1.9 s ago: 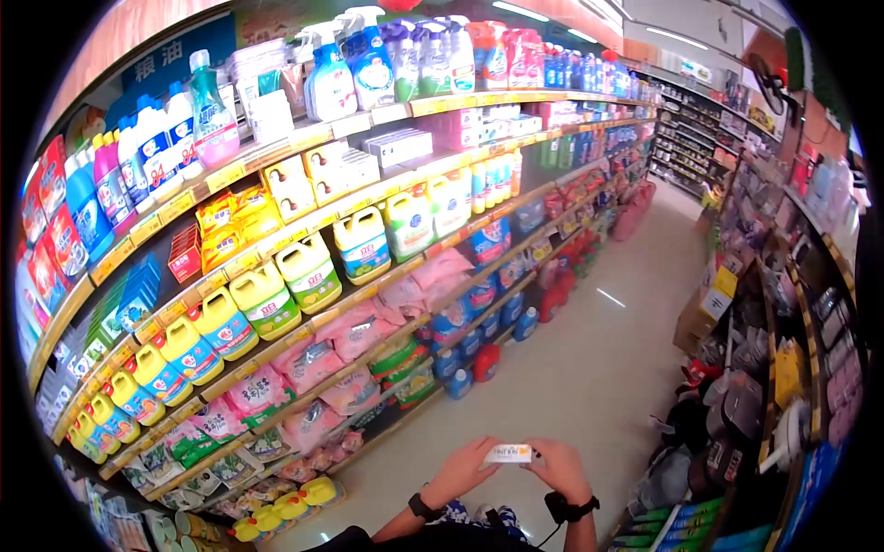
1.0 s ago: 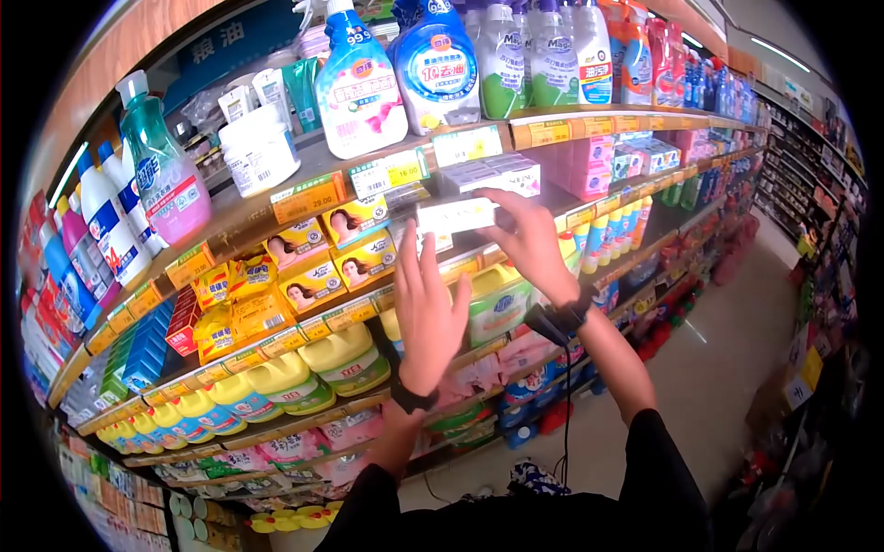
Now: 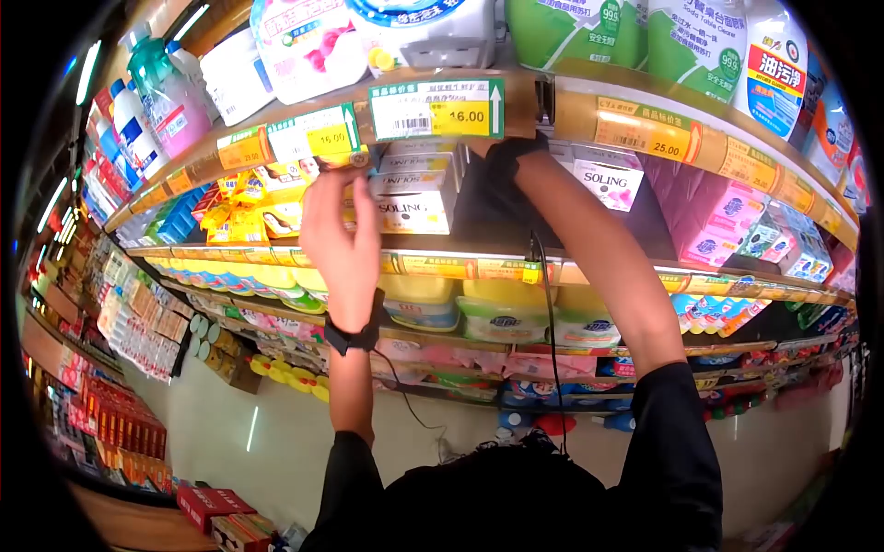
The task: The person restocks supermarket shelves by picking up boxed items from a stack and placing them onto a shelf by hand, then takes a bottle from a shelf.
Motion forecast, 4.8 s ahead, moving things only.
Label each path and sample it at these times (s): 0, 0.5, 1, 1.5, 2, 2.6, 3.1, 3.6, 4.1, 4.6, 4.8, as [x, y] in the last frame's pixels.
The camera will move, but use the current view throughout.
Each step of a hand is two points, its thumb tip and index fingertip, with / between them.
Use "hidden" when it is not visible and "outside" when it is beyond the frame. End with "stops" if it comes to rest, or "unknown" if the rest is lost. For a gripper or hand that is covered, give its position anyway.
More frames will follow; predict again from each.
left hand: [366, 182]/[362, 175] [339, 199]/[330, 181] [292, 385]/[288, 370] [258, 456]/[257, 449] [205, 452]/[203, 449] [174, 452]/[175, 452] [142, 429]/[144, 430] [123, 415]/[123, 416] [111, 417]/[112, 420] [110, 416]/[111, 417] [102, 411]/[103, 414]
right hand: [430, 97]/[428, 81] [437, 106]/[437, 83] [335, 169]/[360, 160] [320, 321]/[323, 316] [201, 437]/[199, 435] [168, 426]/[168, 423] [157, 414]/[159, 411] [121, 396]/[121, 395] [108, 404]/[109, 405] [111, 398]/[112, 397] [105, 395]/[106, 395]

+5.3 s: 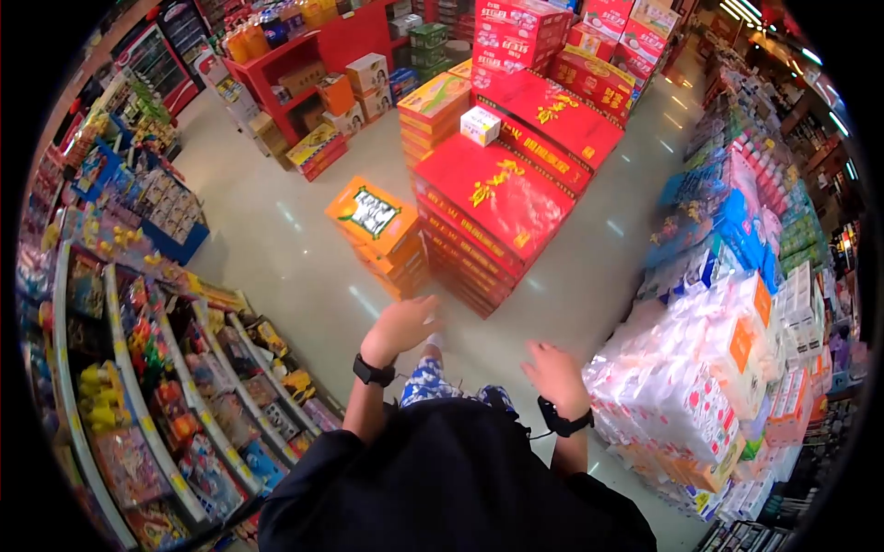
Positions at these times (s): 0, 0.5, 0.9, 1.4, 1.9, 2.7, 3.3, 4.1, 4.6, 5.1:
white and yellow soap box: [477, 128] [477, 128] [479, 125] [478, 161] [501, 208] [498, 303] [440, 542] outside outside outside
left hand: [442, 320]/[439, 302] [457, 151]/[455, 141] [466, 123]/[460, 106] [469, 157]/[464, 150] [499, 211]/[489, 201] [499, 316]/[487, 308] outside outside outside unknown
right hand: [527, 366]/[533, 352] [484, 209]/[489, 196] [474, 143]/[491, 126] [479, 162]/[494, 140] [517, 207]/[516, 185] [509, 302]/[501, 290] [435, 539]/[422, 538] outside unknown

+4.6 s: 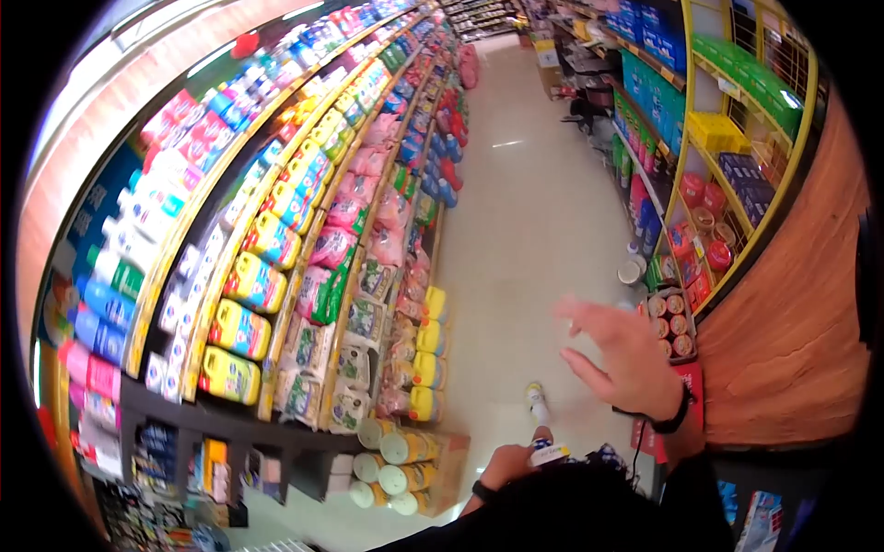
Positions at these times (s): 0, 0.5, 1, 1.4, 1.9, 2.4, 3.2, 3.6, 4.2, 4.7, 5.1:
white and yellow soap box: [548, 454] [506, 323] [472, 230] [459, 197] [422, 135] [365, 74] [328, 68] hidden hidden hidden hidden
right hand: [565, 358]/[555, 305] [397, 120]/[389, 108] [413, 38]/[417, 54] [399, 42]/[402, 51] [376, 38]/[379, 42] [370, 62]/[362, 59] [330, 70]/[328, 67] [317, 78]/[314, 76] [331, 72]/[327, 72] [372, 103]/[369, 104] [412, 143]/[408, 150]

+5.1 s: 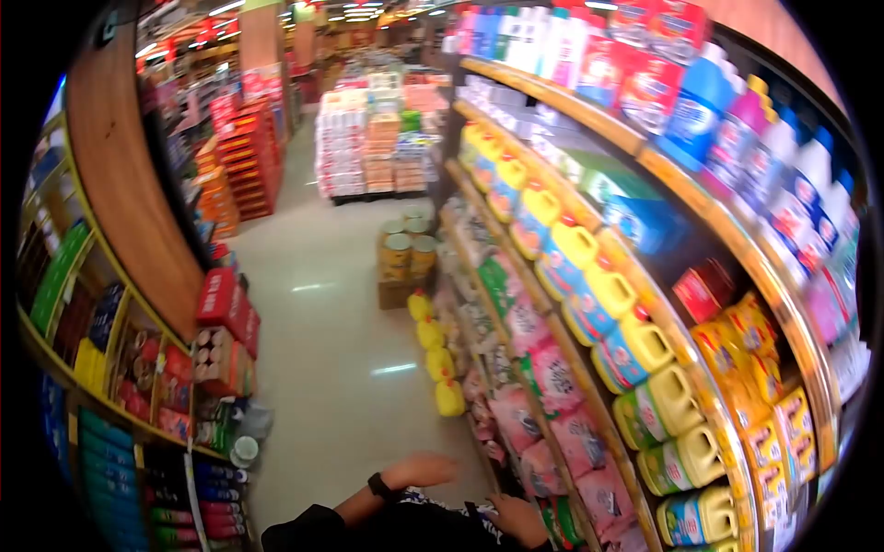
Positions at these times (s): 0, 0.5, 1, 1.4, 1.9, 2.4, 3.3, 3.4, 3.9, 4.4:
left hand: [453, 480]/[456, 467] [351, 367]/[353, 361] [338, 207]/[345, 209] [318, 169]/[323, 171] [302, 147]/[305, 149] [283, 128]/[284, 129] [242, 120]/[243, 122] [241, 122]/[241, 123] [238, 119]/[238, 120] [229, 118]/[229, 119]
right hand: [486, 515]/[491, 501] [376, 401]/[368, 390] [320, 266]/[314, 266] [309, 207]/[308, 212] [292, 172]/[291, 176] [280, 144]/[279, 150] [246, 133]/[246, 136] [243, 134]/[244, 138] [233, 127]/[231, 131] [231, 130]/[230, 135]

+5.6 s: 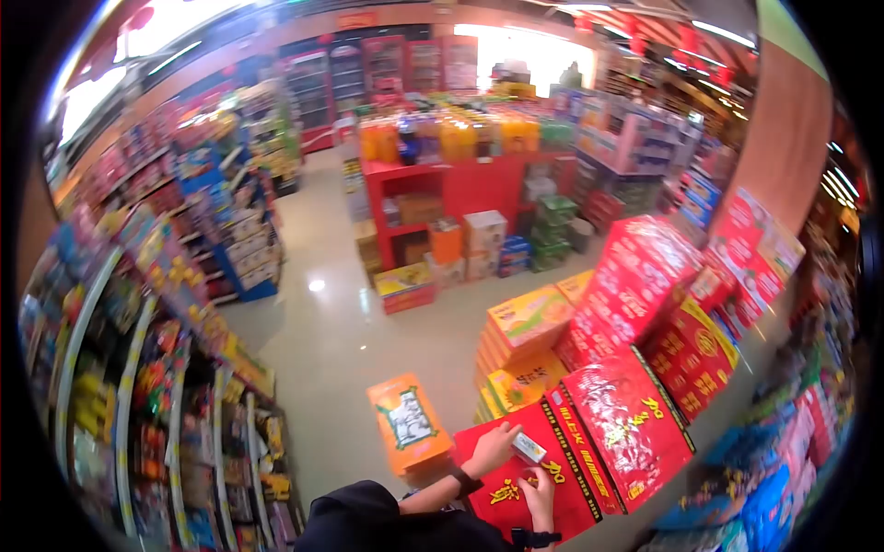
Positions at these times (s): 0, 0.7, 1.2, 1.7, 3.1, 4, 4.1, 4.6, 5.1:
white and yellow soap box: [529, 447] outside outside outside hidden hidden hidden hidden hidden
left hand: [515, 450]/[519, 429] outside outside outside unknown
right hand: [518, 480]/[525, 473] outside outside outside unknown

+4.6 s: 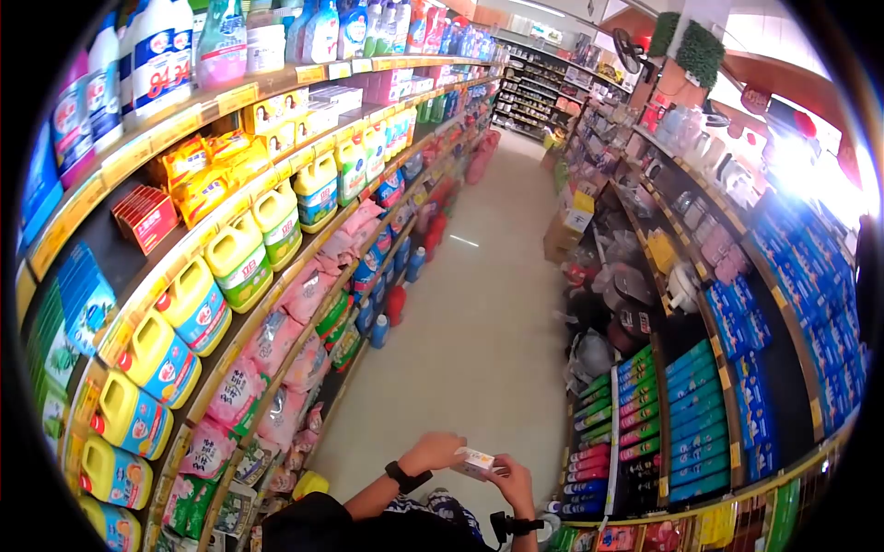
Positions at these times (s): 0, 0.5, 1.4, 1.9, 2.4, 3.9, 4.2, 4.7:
white and yellow soap box: [477, 462] [472, 322] [343, 89] [325, 105] [325, 101] [316, 95] stops
left hand: [466, 457]/[461, 448] [464, 326]/[461, 313] [349, 111]/[341, 89] [336, 106]/[324, 95] [332, 99]/[321, 98] [395, 164]/[394, 158] [442, 194]/[436, 190] [463, 190]/[462, 187]
right hand: [481, 473]/[491, 462] [481, 343]/[486, 334] [354, 98]/[354, 84] [329, 95]/[328, 100] [335, 98]/[329, 96] [412, 174]/[408, 170] [459, 192]/[455, 188] [482, 198]/[480, 197]

